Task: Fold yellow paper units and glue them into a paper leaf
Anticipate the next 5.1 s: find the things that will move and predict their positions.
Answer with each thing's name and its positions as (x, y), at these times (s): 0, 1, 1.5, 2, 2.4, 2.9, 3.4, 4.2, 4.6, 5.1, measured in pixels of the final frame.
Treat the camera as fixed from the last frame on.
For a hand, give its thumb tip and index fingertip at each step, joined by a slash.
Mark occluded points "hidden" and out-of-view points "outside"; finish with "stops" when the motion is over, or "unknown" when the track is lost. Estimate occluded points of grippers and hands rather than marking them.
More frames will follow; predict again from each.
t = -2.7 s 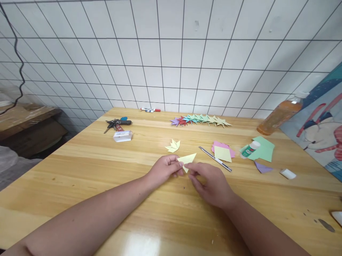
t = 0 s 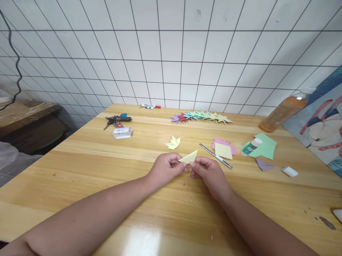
folded yellow paper unit: (189, 158) (189, 158) (186, 158) (187, 160) (184, 156) (186, 161) (188, 164) (188, 169) (189, 173) (189, 173)
right hand: (189, 163)/(187, 164) (190, 161)/(190, 167) (189, 163)/(187, 165) (188, 164)/(190, 167) (189, 164)/(187, 162) (190, 166)/(187, 159) (189, 166)/(193, 170) (189, 165)/(188, 164) (190, 167)/(188, 168) (193, 168)/(187, 169)

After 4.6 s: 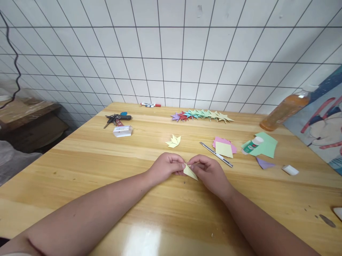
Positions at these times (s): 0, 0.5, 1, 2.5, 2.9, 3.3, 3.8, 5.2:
left hand: (188, 165)/(187, 169) (189, 164)/(187, 169) (185, 166)/(185, 171) (189, 170)/(182, 181) (189, 166)/(189, 171) (187, 163)/(186, 169) (187, 167)/(187, 172) (185, 166)/(186, 163)
right hand: (190, 165)/(189, 166) (193, 167)/(188, 167) (189, 164)/(188, 169) (188, 165)/(189, 167) (192, 162)/(194, 168) (187, 171)/(185, 157) (196, 166)/(191, 151) (195, 169)/(188, 169)

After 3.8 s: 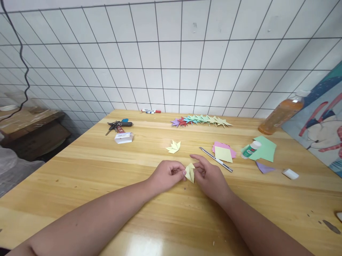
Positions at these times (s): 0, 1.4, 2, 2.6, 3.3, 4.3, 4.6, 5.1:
folded yellow paper unit: (190, 172) (185, 176) stops
left hand: (187, 172)/(188, 177) (185, 172)/(186, 168) (184, 173)/(185, 171) (185, 174)/(185, 172) (185, 172)/(185, 169) (186, 171)/(186, 164) stops
right hand: (196, 171)/(190, 156) (195, 174)/(188, 174) (196, 174)/(190, 174) (196, 173)/(191, 170) (192, 176)/(187, 167) (189, 179)/(184, 175) (191, 176)/(188, 173) (191, 174)/(190, 173)

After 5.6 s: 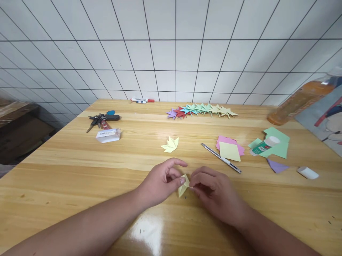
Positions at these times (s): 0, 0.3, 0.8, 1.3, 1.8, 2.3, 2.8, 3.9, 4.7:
folded yellow paper unit: (184, 186) (184, 188) (184, 188) (184, 189) (185, 185) (187, 183) (193, 177) (188, 177) (186, 185)
left hand: (186, 179)/(186, 167) (187, 181)/(188, 168) (186, 178)/(186, 164) (188, 181)/(188, 166) (187, 187)/(188, 166) (192, 192)/(193, 179) (193, 187)/(192, 199) (182, 168)/(183, 173) (183, 168)/(184, 185)
right hand: (198, 188)/(192, 191) (194, 187)/(194, 191) (190, 190)/(188, 183) (190, 185)/(188, 186) (190, 184)/(189, 180) (192, 180)/(195, 185) (198, 171)/(202, 177) (194, 182)/(203, 188) (192, 189)/(200, 194)

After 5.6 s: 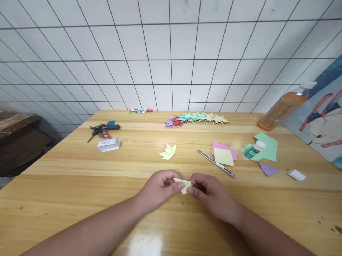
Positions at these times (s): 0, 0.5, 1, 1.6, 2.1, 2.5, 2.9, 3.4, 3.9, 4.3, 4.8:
folded yellow paper unit: (184, 185) (181, 180) (182, 182) (186, 189) (185, 179) (182, 175) (183, 174) (182, 177) (181, 181) (181, 179) (180, 177)
right hand: (188, 189)/(196, 194) (186, 184)/(194, 191) (187, 190)/(184, 185) (192, 191)/(184, 190) (192, 186)/(189, 185) (194, 185)/(185, 174) (191, 186)/(185, 187) (192, 186)/(186, 186) (191, 184)/(187, 185) (188, 181)/(187, 178) (189, 178)/(187, 177)

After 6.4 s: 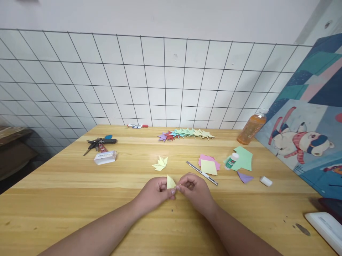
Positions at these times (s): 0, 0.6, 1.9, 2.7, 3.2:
left hand: (178, 190)/(178, 192) (178, 189)/(179, 190) (178, 190)/(176, 192) (179, 192)/(177, 192) (178, 192)/(171, 193)

